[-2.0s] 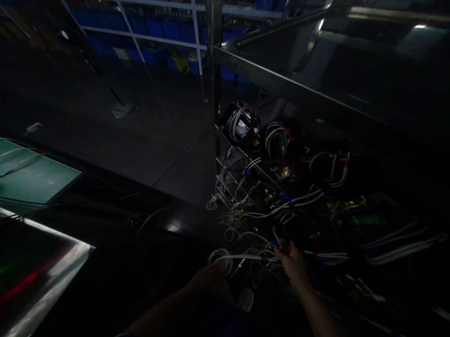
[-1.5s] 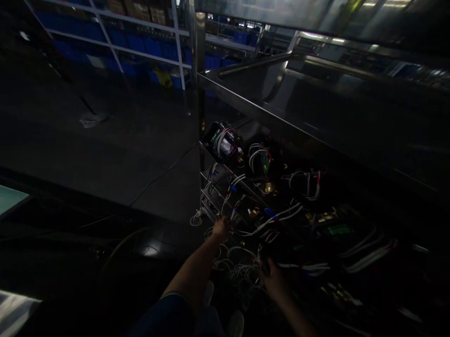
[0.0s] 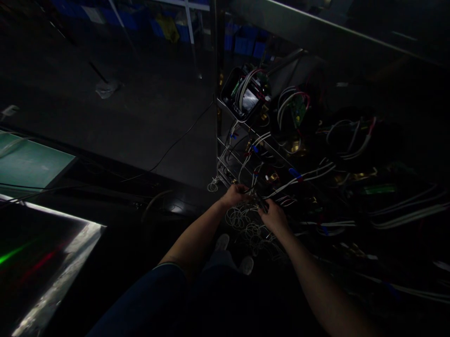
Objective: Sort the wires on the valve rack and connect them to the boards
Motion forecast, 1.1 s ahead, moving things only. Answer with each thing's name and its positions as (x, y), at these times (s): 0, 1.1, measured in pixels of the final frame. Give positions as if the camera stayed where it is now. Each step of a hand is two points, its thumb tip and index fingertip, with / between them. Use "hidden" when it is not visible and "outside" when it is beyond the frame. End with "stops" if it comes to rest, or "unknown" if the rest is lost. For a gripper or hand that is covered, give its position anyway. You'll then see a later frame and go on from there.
left hand: (253, 198)/(252, 194) (249, 193)/(258, 185)

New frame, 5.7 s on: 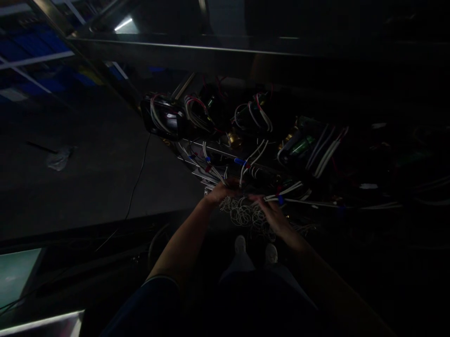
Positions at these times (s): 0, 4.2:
bundle of white wires with brass ends: (245, 197) outside
left hand: (241, 195)/(245, 181) (82, 327)/outside

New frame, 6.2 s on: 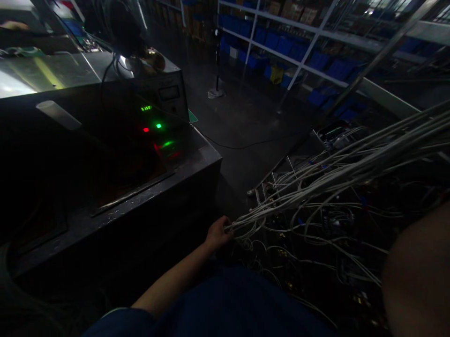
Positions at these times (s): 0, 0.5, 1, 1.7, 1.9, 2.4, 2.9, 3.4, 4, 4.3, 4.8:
bundle of white wires with brass ends: (337, 168) (356, 161) (394, 147) (372, 151) (353, 143) (326, 71) (259, 171) (257, 179) (266, 174) (270, 188) (284, 181)
left hand: (234, 233)/(231, 227) (231, 240)/(233, 225) (243, 227)/(241, 212) (269, 196)/(257, 200) (258, 179)/(240, 185) (292, 90)/(265, 132) (276, 109)/(261, 125) (260, 159)/(274, 167) (265, 152)/(274, 160) (262, 149)/(264, 153) (292, 157)/(296, 162)

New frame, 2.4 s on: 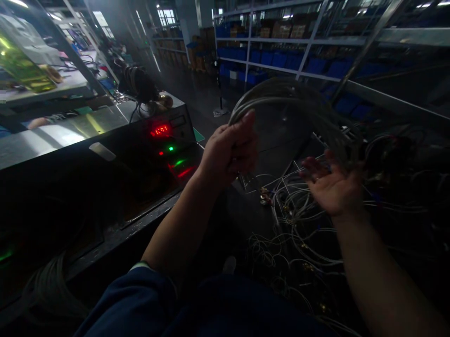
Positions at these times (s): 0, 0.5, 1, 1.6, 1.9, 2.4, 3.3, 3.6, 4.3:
bundle of white wires with brass ends: (288, 92) (250, 175) (254, 184) (262, 179) (270, 192) (279, 184) (269, 202) (256, 197) (225, 183)
left hand: (254, 113)/(239, 144) (256, 124)/(244, 139) (256, 166)/(268, 171) (259, 160)/(266, 166) (257, 157)/(258, 160) (282, 161)/(287, 165) (244, 193)/(254, 197) (246, 195)/(242, 191) (214, 187)/(212, 182)
right hand: (351, 160)/(322, 151) (255, 207)/(250, 183) (261, 199)/(262, 185) (270, 189)/(265, 189) (283, 224)/(278, 226) (269, 190)/(273, 203) (275, 167)/(277, 179) (258, 172)/(265, 181) (224, 192)/(231, 189)

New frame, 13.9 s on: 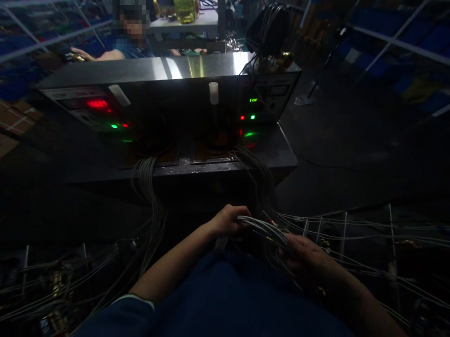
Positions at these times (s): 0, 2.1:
bundle of white wires with metal tips: (266, 230) (246, 244)
left hand: (249, 227)/(249, 223) (247, 264)/(248, 241)
right hand: (287, 238)/(281, 254) (236, 220)/(238, 223)

